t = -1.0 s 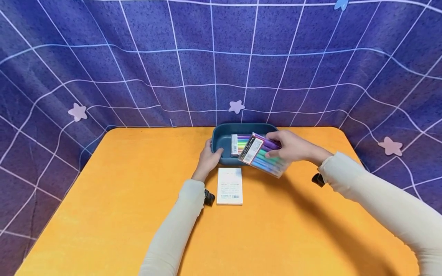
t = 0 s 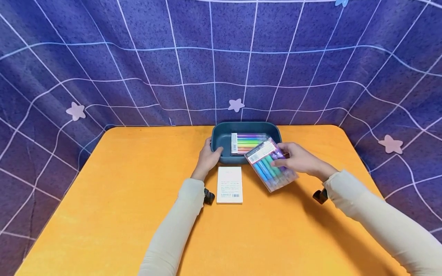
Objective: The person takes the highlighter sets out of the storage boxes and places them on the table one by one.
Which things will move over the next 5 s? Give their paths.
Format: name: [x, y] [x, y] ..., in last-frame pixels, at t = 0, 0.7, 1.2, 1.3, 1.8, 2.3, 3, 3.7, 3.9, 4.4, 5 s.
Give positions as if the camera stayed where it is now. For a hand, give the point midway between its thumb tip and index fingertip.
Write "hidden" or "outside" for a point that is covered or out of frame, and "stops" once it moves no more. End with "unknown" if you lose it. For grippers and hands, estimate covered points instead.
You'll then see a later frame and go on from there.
blue and purple highlighter set: [271, 165] [268, 171] [268, 173] [268, 174] [266, 180] [264, 183] stops
right hand: [265, 159] [263, 164] [262, 165] [263, 165] [262, 170] [261, 174] [260, 174] [257, 174] [258, 174] [262, 174] [271, 179]

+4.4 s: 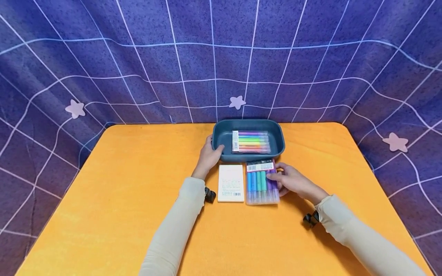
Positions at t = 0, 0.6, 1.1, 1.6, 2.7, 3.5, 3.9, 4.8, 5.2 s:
right hand: [264, 173] [273, 178] [284, 165] [281, 151] [252, 135] [243, 130] [243, 130] [244, 134] [243, 141]

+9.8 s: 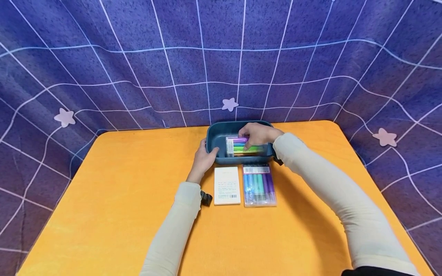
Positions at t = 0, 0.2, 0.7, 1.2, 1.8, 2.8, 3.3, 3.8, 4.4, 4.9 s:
rainbow highlighter set: [246, 146] [246, 146] [248, 144] [248, 143] [252, 140] [252, 134] [258, 134] [264, 135] [272, 137] [278, 139]
right hand: [241, 146] [242, 145] [241, 143] [242, 141] [246, 137] [246, 131] [252, 131] [258, 131] [267, 131] [275, 133]

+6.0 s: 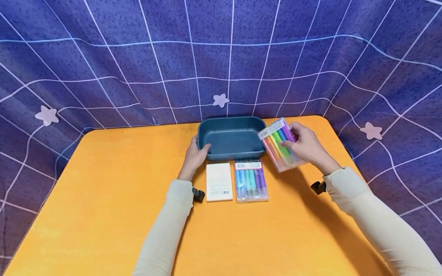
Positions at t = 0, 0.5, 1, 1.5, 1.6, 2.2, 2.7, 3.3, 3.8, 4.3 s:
rainbow highlighter set: [282, 145] [285, 154] [289, 159] [292, 166] [292, 167] [289, 172] [286, 172] stops
right hand: [279, 140] [284, 146] [285, 150] [286, 156] [286, 157] [283, 161] [281, 161] [280, 162] [281, 163] [286, 166]

